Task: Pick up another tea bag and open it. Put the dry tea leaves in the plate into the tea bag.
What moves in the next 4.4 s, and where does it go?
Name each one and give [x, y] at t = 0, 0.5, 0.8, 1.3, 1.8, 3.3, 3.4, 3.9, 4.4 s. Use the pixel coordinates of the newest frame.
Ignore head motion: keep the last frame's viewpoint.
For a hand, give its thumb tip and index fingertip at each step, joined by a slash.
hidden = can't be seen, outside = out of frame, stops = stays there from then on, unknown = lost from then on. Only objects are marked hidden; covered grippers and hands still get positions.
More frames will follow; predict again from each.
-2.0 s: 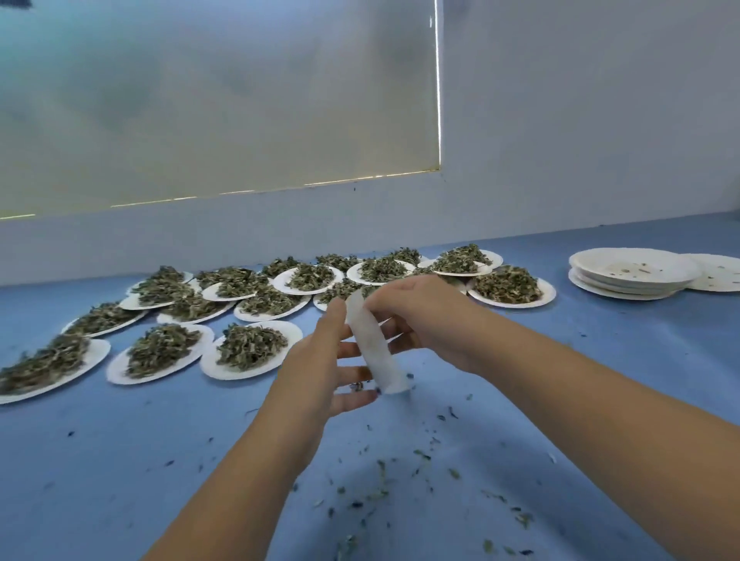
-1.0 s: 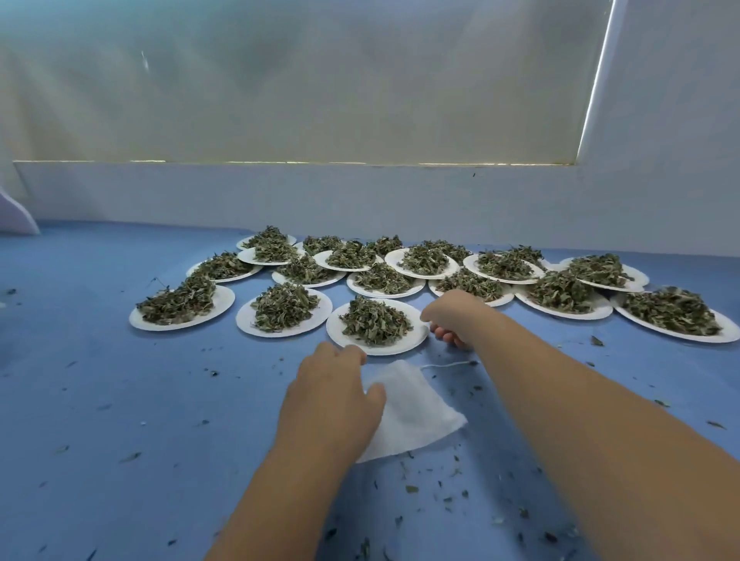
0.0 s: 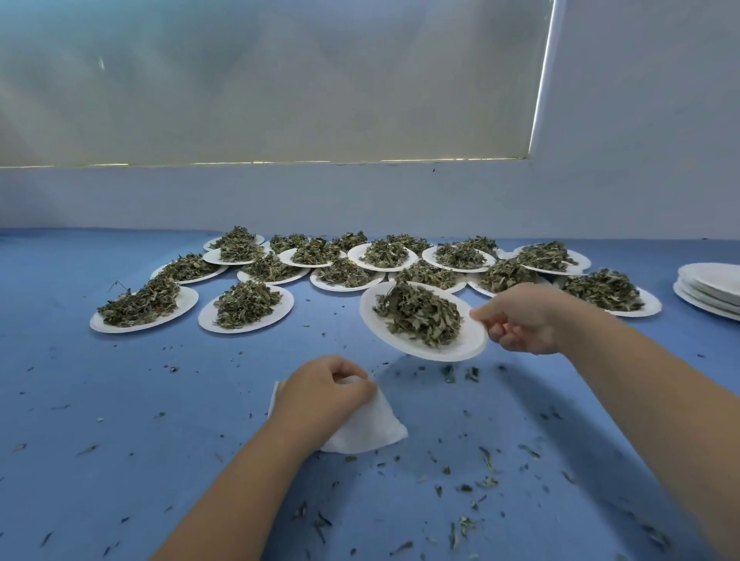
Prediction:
white drawstring tea bag: [368, 426] [356, 439] [351, 430] [348, 433] [442, 339] [462, 334] [456, 340] [460, 332] [483, 340]
white paper plate: [423, 320] [568, 454] [580, 465] stops
pile of dry tea leaves: [419, 313] [553, 440] [561, 449] [560, 451] [560, 451] [560, 451] [560, 451] [560, 451] [542, 451]
left hand: [369, 379]/[369, 383] [379, 379]/[374, 368] [391, 340]/[384, 335] [393, 384]/[380, 392] [417, 283]/[417, 290] [440, 321]/[435, 332] [432, 323]/[425, 339] [423, 309]/[432, 314] [448, 320]/[466, 305]
right hand: [472, 323]/[477, 327] [593, 413]/[595, 416] [598, 417]/[603, 421] [579, 357]/[586, 367] [448, 314]/[446, 311] [484, 327]/[482, 327] [478, 332]/[477, 333] [485, 347]/[489, 349] [508, 440]/[492, 397]

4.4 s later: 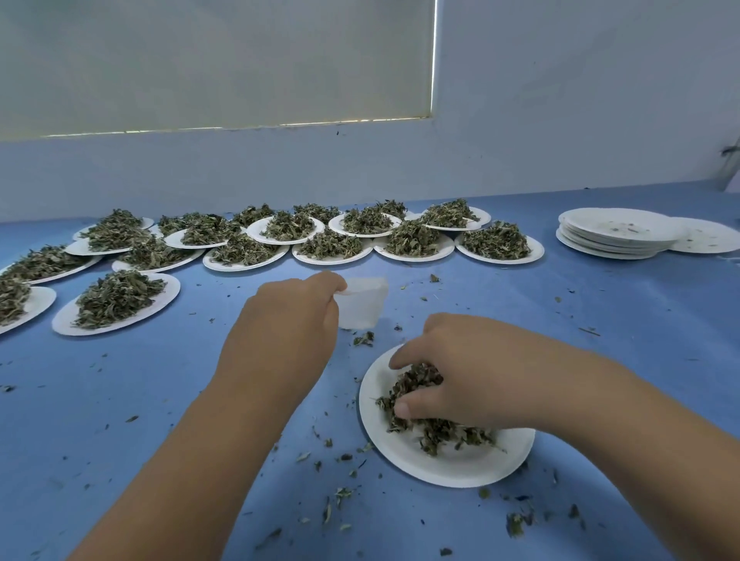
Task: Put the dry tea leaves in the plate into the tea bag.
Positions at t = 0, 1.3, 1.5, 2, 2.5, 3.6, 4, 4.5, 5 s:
white drawstring tea bag: [360, 303] [399, 319] [405, 321] [410, 361] [406, 367] [415, 379] [407, 364] [417, 370] [411, 366]
pile of dry tea leaves: [425, 405] [447, 396] [441, 397] [447, 398] [446, 400] [453, 409] [442, 384] [451, 397] [450, 397]
left hand: [322, 286]/[345, 269] [383, 324]/[390, 335] [399, 331]/[409, 341] [415, 319]/[425, 331] [410, 324]/[421, 334] [419, 330]/[432, 344] [407, 321]/[417, 337] [417, 326]/[426, 338] [413, 316]/[421, 333]
right hand: [385, 401]/[378, 360] [417, 336]/[405, 329] [415, 334]/[417, 327] [417, 340]/[426, 320] [419, 351]/[417, 335] [412, 346]/[408, 341] [408, 429]/[423, 331] [423, 357]/[436, 348] [422, 349]/[427, 316]

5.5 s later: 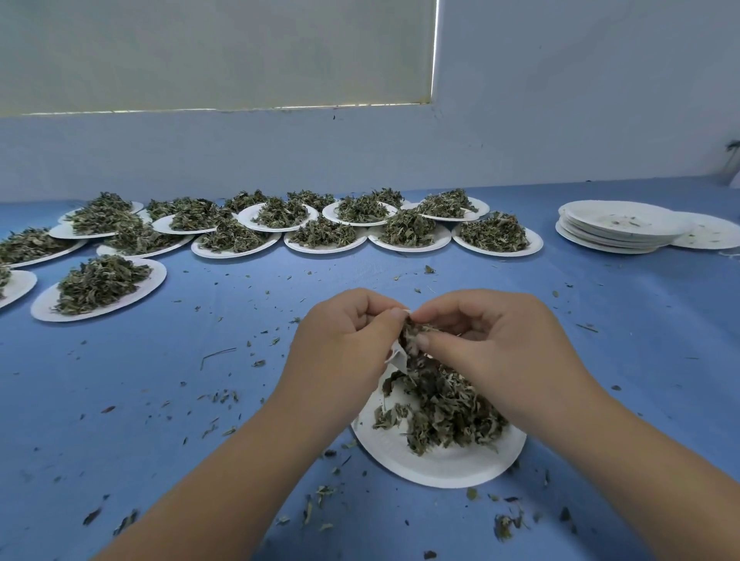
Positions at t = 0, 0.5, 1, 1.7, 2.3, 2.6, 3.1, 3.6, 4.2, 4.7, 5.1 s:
white drawstring tea bag: [397, 354] [394, 340] [389, 340] [408, 354] [400, 328] [411, 341] [405, 340] [364, 313] [352, 313] [351, 313] [366, 322]
pile of dry tea leaves: [442, 399] [442, 403] [443, 408] [443, 408] [443, 408] [443, 408] [443, 408] [443, 408] [418, 401] [420, 399] [435, 377]
left hand: [399, 305]/[412, 315] [392, 301]/[406, 311] [381, 294]/[393, 306] [405, 305]/[415, 319] [384, 289]/[399, 302] [401, 304]/[421, 311] [391, 297]/[409, 307] [340, 275]/[350, 286] [325, 274]/[341, 284] [326, 278]/[339, 288] [343, 287]/[355, 295]
right hand: [411, 340]/[409, 325] [395, 330]/[389, 309] [394, 321]/[394, 294] [392, 329]/[395, 317] [392, 339]/[379, 312] [395, 319]/[399, 307] [383, 320]/[392, 306] [415, 379]/[447, 351] [419, 406]/[430, 381] [439, 398]/[443, 400] [450, 354]/[451, 362]

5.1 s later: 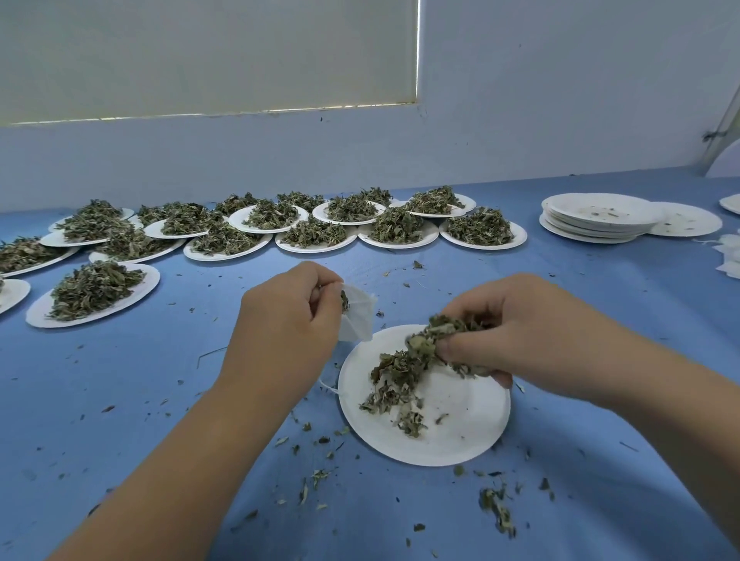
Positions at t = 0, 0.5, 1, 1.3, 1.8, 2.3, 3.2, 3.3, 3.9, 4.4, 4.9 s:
white drawstring tea bag: [355, 315] [380, 315] [369, 331] [371, 328] [394, 347] [388, 333] [389, 349] [389, 349] [387, 347] [383, 326] [372, 329]
pile of dry tea leaves: [419, 361] [401, 354] [402, 361] [401, 363] [400, 378] [396, 371] [399, 376] [398, 378] [396, 379] [393, 374] [394, 384]
left hand: [332, 282]/[344, 289] [370, 301]/[383, 310] [381, 313]/[399, 320] [382, 312]/[398, 321] [391, 307]/[406, 316] [378, 292]/[392, 300] [385, 300]/[397, 308] [387, 300]/[398, 308] [384, 295]/[396, 304] [374, 284]/[389, 296] [364, 284]/[381, 294]
right hand: [434, 341]/[435, 348] [392, 325]/[398, 333] [401, 329]/[384, 326] [392, 360]/[373, 332] [394, 321]/[392, 345] [386, 369]/[379, 311] [392, 331]/[382, 320] [388, 334]/[388, 330] [392, 333]/[378, 318] [378, 318]/[368, 292] [361, 310]/[365, 308]

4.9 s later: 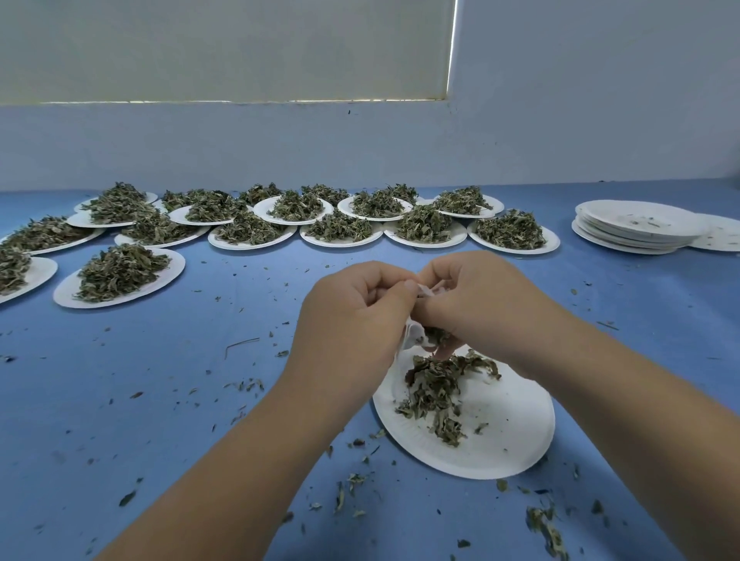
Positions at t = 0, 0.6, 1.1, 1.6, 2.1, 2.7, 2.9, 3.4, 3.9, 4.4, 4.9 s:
white drawstring tea bag: [414, 330] [414, 317] [408, 321] [416, 312] [412, 315] [411, 326] [384, 305] [356, 295] [366, 299] [377, 304] [398, 311]
pile of dry tea leaves: [437, 390] [437, 390] [437, 390] [437, 390] [437, 390] [437, 390] [437, 390] [441, 389] [434, 396] [421, 402] [443, 401]
left hand: [410, 283]/[429, 294] [393, 274]/[404, 283] [392, 274]/[403, 283] [395, 272]/[411, 281] [397, 267]/[413, 279] [404, 273]/[424, 290] [361, 251]/[374, 260] [329, 240]/[345, 245] [340, 244]/[354, 251] [352, 252]/[370, 261] [375, 263]/[392, 271]
right hand: [402, 309]/[405, 307] [429, 327]/[443, 303] [418, 290]/[407, 288] [409, 313]/[395, 296] [395, 305]/[390, 310] [394, 292]/[409, 309] [449, 270]/[444, 296] [449, 407]/[425, 345] [423, 442]/[385, 358] [416, 417]/[387, 402] [418, 421]/[411, 380]

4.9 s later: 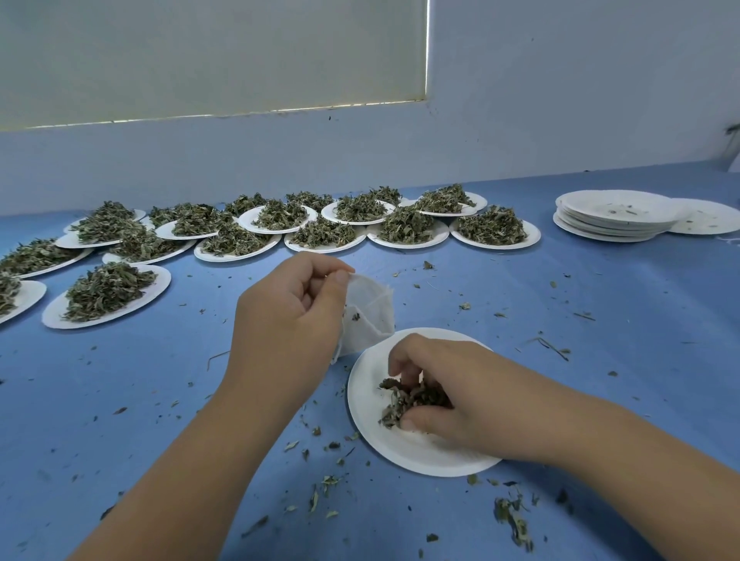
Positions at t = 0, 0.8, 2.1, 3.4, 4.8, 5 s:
white drawstring tea bag: [364, 315] [382, 319] [416, 352] [411, 343] [402, 326] [396, 328]
pile of dry tea leaves: [412, 400] [448, 338] hidden hidden [399, 308] hidden
left hand: [340, 269]/[355, 276] [357, 274]/[371, 284] [407, 303]/[422, 313] [399, 293]/[412, 305] [381, 280]/[396, 291] [380, 282]/[395, 293]
right hand: [391, 420]/[383, 381] [433, 347]/[421, 346] [407, 328]/[409, 327] [404, 325]/[403, 334] [384, 320]/[384, 300] [378, 327]/[378, 316]

